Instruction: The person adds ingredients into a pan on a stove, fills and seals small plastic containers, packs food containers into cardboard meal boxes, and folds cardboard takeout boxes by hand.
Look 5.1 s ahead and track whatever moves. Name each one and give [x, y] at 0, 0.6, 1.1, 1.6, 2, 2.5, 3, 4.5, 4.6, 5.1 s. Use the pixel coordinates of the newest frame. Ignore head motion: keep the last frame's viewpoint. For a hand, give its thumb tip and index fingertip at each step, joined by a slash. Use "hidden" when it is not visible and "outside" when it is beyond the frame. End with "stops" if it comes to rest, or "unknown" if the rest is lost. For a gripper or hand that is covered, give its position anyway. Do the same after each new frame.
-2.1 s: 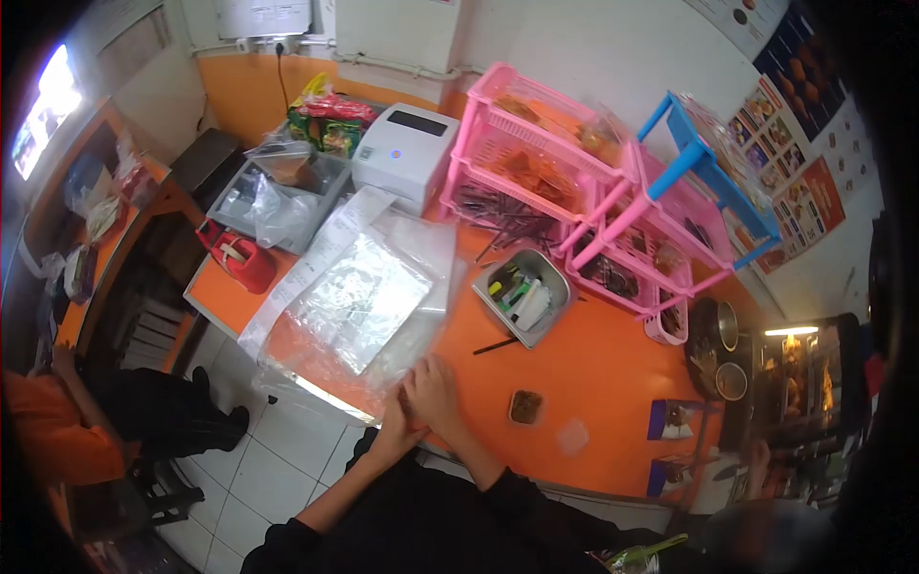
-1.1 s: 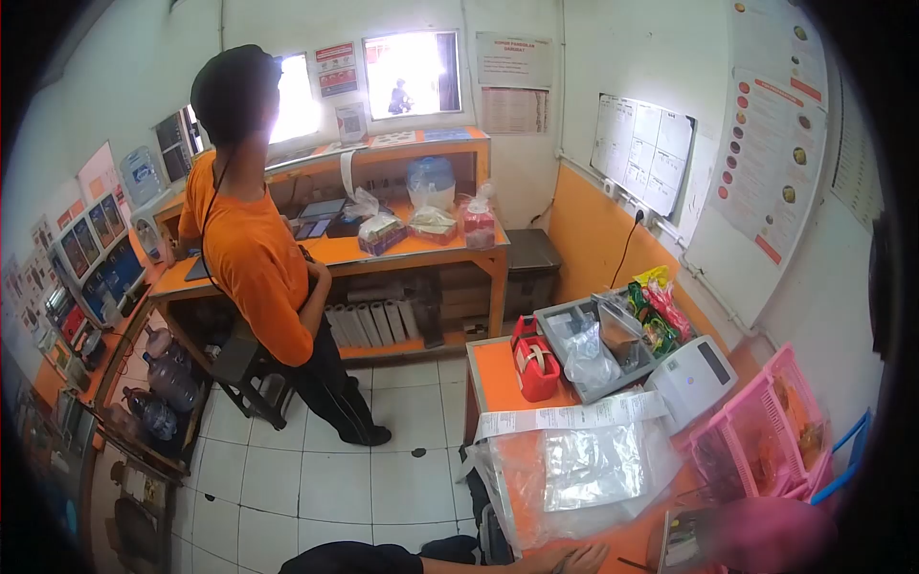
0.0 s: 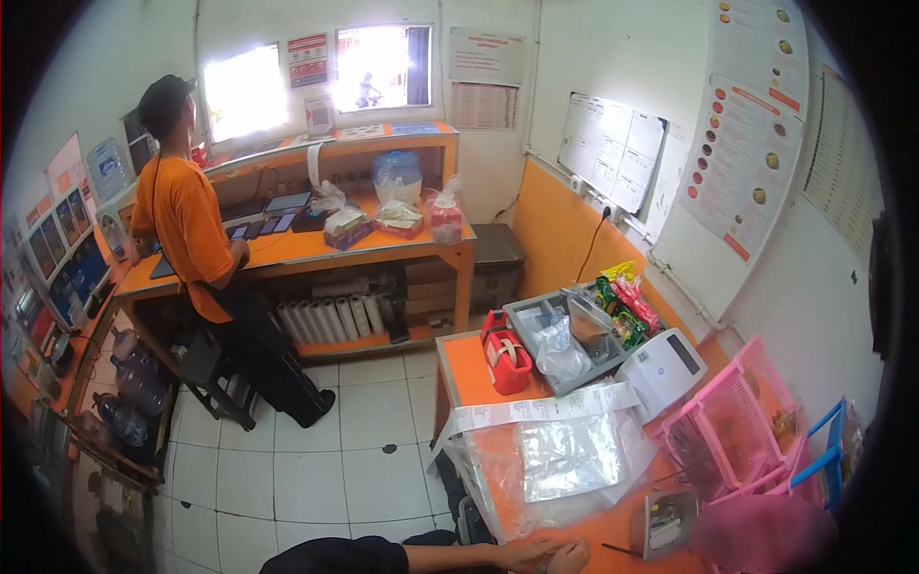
left hand: [555, 548]/[564, 558] outside/[554, 558] outside/[567, 546] outside/[567, 544] outside/[569, 541] outside/[571, 544] outside/[566, 545] [557, 568]/[565, 548] [556, 571]/[565, 548] outside/[570, 556]
right hand: [562, 542]/[564, 544] [575, 543]/[575, 542] [585, 538]/[579, 544] [582, 535]/[578, 542] [583, 530]/[578, 538] [576, 530]/[574, 539] [589, 543]/[583, 549] [585, 534]/[582, 542] [585, 533]/[583, 542] [591, 550]/[586, 560]

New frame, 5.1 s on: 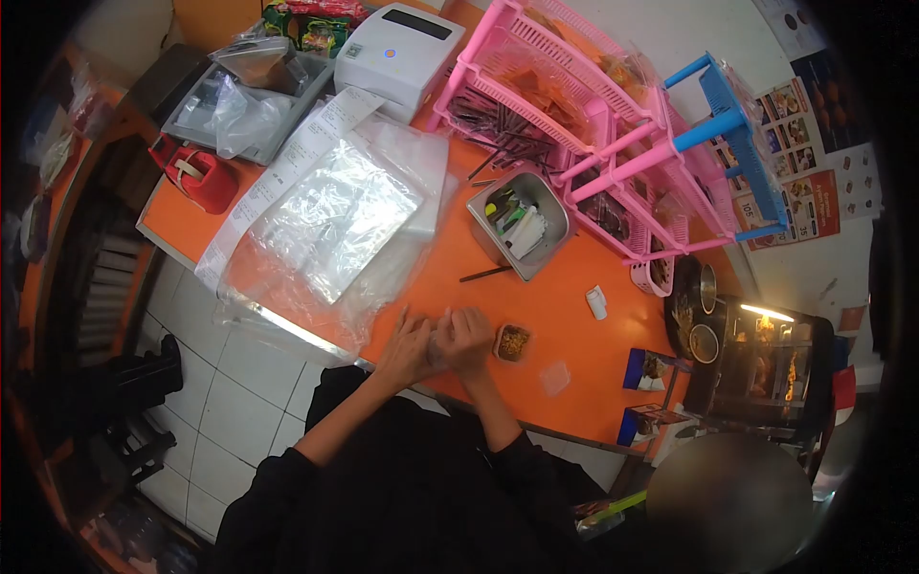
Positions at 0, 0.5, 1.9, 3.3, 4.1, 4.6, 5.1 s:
left hand: [446, 361]/[436, 323] [449, 370]/[454, 321] [443, 368]/[484, 353] [442, 364]/[485, 346] [443, 364]/[486, 344] [441, 371]/[488, 340] [449, 373]/[480, 335]
right hand: [449, 310]/[454, 325] [447, 361]/[470, 335] [468, 369]/[469, 362] [481, 360]/[480, 354] [479, 359]/[479, 353] [479, 355]/[473, 348] [480, 340]/[478, 344]

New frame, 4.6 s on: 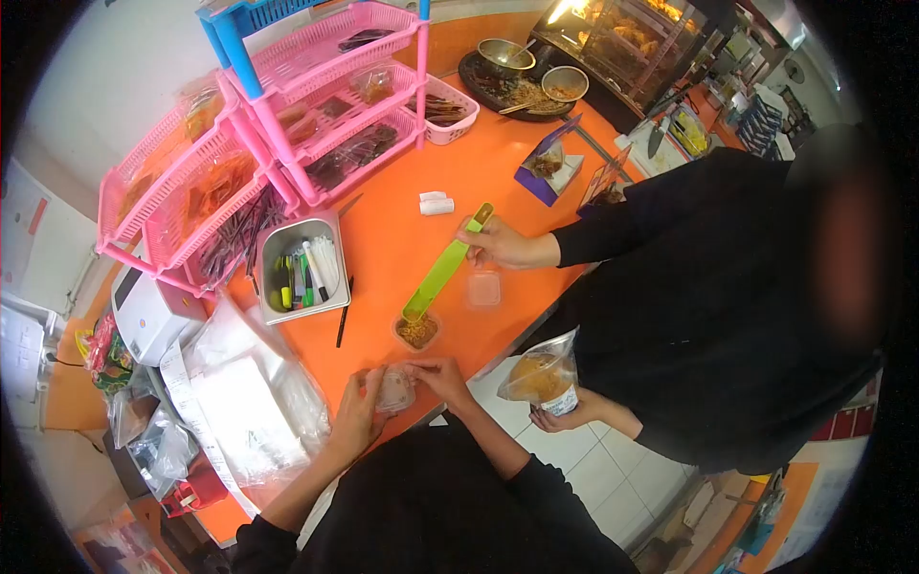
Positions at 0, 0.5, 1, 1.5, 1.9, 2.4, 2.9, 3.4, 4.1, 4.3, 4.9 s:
small clear plastic cup: [395, 389] [394, 399] [374, 402] [358, 391] stops
small clear plastic lid: [393, 389] [384, 395] [373, 401] [357, 390] stops
small plastic cup of fried topping: [416, 330] [416, 330] [416, 330] [416, 330] [418, 322] [426, 328] [447, 322] [447, 317] [518, 254] [564, 228] [563, 250]
small clear plastic lid: [484, 288] [484, 288] [484, 288] [484, 288] [485, 291] [445, 316] [449, 318] [447, 315] [516, 254] [561, 228] [559, 252]
left hand: [394, 416]/[382, 367] [400, 409]/[381, 366] [356, 395]/[334, 370] [321, 383]/[298, 356] [399, 334]/[385, 315] [427, 327]/[422, 315] [438, 307]/[414, 291] [423, 304]/[405, 291] [489, 246]/[465, 226] [559, 213]/[546, 199] [593, 217]/[589, 207]
right hand: [410, 364]/[406, 362] [387, 366]/[394, 366] [363, 387]/[365, 361] [389, 380]/[387, 350] [476, 308]/[484, 267] [453, 336]/[431, 300] [450, 333]/[434, 299] [453, 331]/[432, 282] [502, 268]/[490, 231] [548, 256]/[545, 221] [527, 287]/[518, 288]

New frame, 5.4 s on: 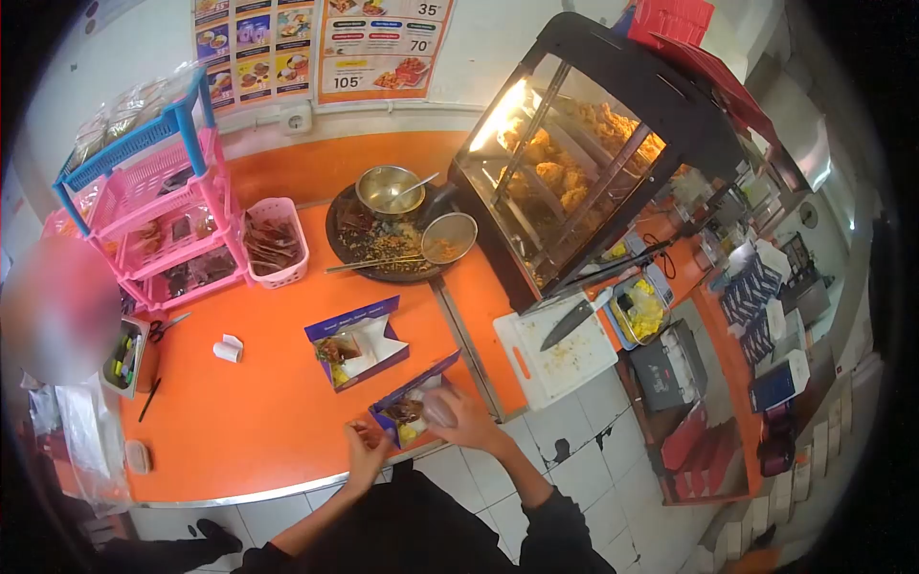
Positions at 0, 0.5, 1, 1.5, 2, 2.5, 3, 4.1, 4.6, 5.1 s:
small clear plastic cup: [138, 456] [138, 456] [138, 456] [138, 456] [138, 456] [147, 452] hidden [418, 304] [370, 335] [380, 337]
small clear plastic lid: [136, 456] [136, 456] [136, 456] [136, 456] [136, 456] [145, 452] hidden [416, 303] [366, 335] [379, 336]
small plastic cup of fried topping: [438, 412] [437, 391] [428, 385] [432, 393] [400, 413] stops
small clear plastic lid: [438, 410] [436, 390] [428, 384] [431, 392] [400, 413] stops
blue cardboard meal box: [414, 409] [415, 403] [409, 394] [408, 400] [369, 420] hidden hidden [374, 416] stops
left hand: [389, 434]/[363, 423] [373, 435]/[367, 415] [389, 436]/[395, 417] [387, 438]/[390, 414] [244, 471]/[224, 466] [156, 452]/[133, 449] [230, 497]/[189, 490] [303, 370]/[307, 359] [349, 366]/[357, 354] [353, 366]/[362, 349]
right hand: [429, 427]/[430, 396] [435, 403]/[436, 369] [434, 404]/[428, 365] [431, 412]/[421, 380] [364, 495]/[356, 476] [181, 505]/[176, 489] [209, 469]/[196, 453] [436, 329]/[396, 284] [380, 358]/[353, 317] [385, 361]/[363, 323]

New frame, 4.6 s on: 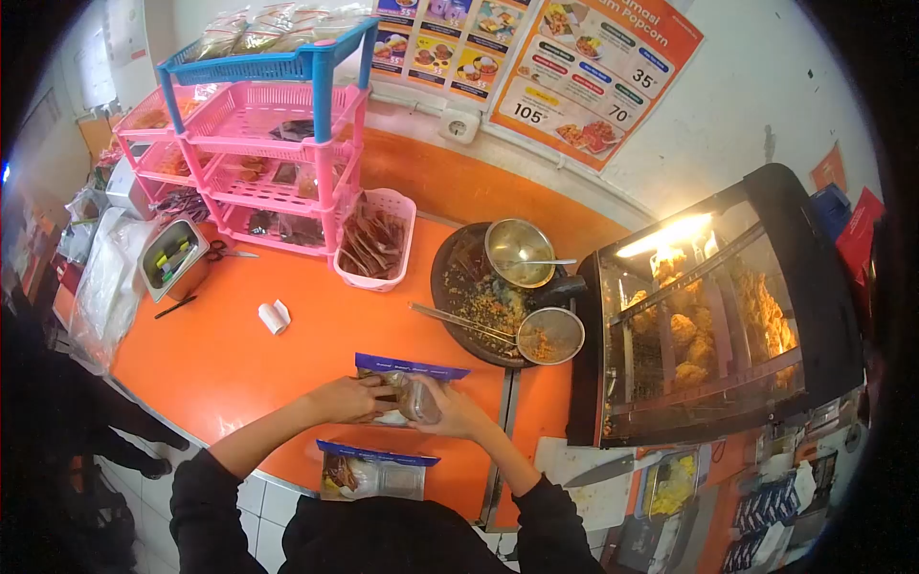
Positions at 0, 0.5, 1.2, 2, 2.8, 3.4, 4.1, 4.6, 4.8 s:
small clear plastic lid: [414, 399] [427, 400] [431, 407] stops
white paper receipt: [273, 316] [273, 316] [280, 326] [233, 466] [190, 382] [164, 374] stops
black pen: [175, 307] [175, 307] [175, 307] [175, 307] [175, 307] [168, 352] [192, 373] [200, 384] [185, 380]
left hand: [380, 415]/[394, 407] [384, 415]/[402, 404] [271, 324]/[262, 320] [198, 448]/[199, 431] [195, 403]/[185, 370] [175, 406]/[151, 353] [173, 412]/[151, 353] unknown
right hand: [414, 428]/[411, 376] [417, 426]/[419, 379] [463, 422]/[459, 404] [230, 460]/[240, 452] [197, 364]/[206, 354] [157, 348]/[159, 348] [182, 371]/[181, 371] [188, 381]/[187, 384] [178, 381]/[171, 367]

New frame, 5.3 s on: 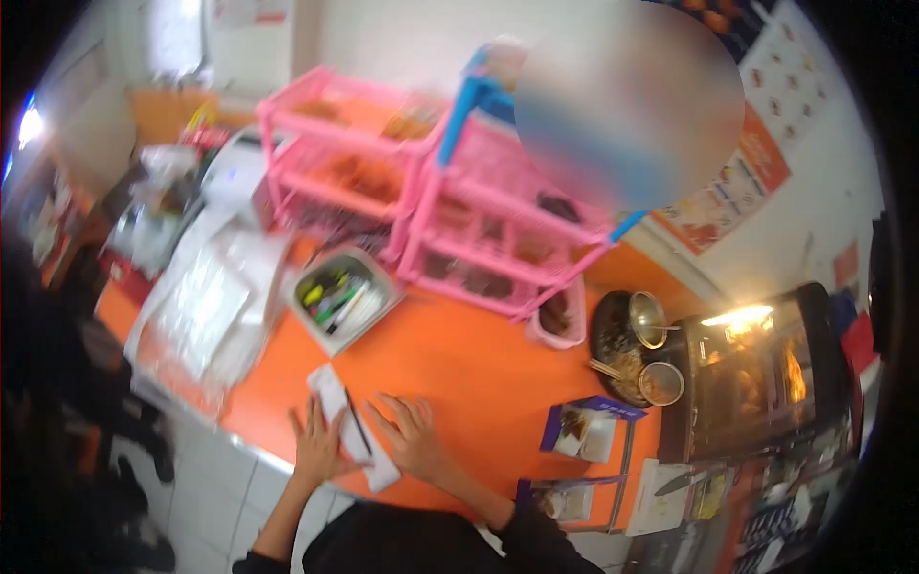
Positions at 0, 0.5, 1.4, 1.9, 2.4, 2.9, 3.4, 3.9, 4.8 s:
blue cardboard meal box: [560, 499] [560, 499] [572, 484] [571, 489] [560, 497] [561, 491] [562, 495] [559, 481] [559, 478]
left hand: [371, 468]/[342, 407] [376, 465]/[360, 411] [578, 468]/[553, 454] [529, 476]/[561, 455] [542, 501]/[549, 482] [530, 472]/[538, 463] [533, 522]/[550, 503] [540, 506]/[518, 488] [543, 501]/[511, 486]
right hand: [386, 432]/[372, 402] [726, 246]/[714, 228] [594, 471]/[609, 467] [606, 487]/[613, 467] [588, 500]/[608, 486] [600, 485]/[608, 473] [592, 524]/[600, 497] [561, 502]/[566, 486] [557, 505]/[565, 487]

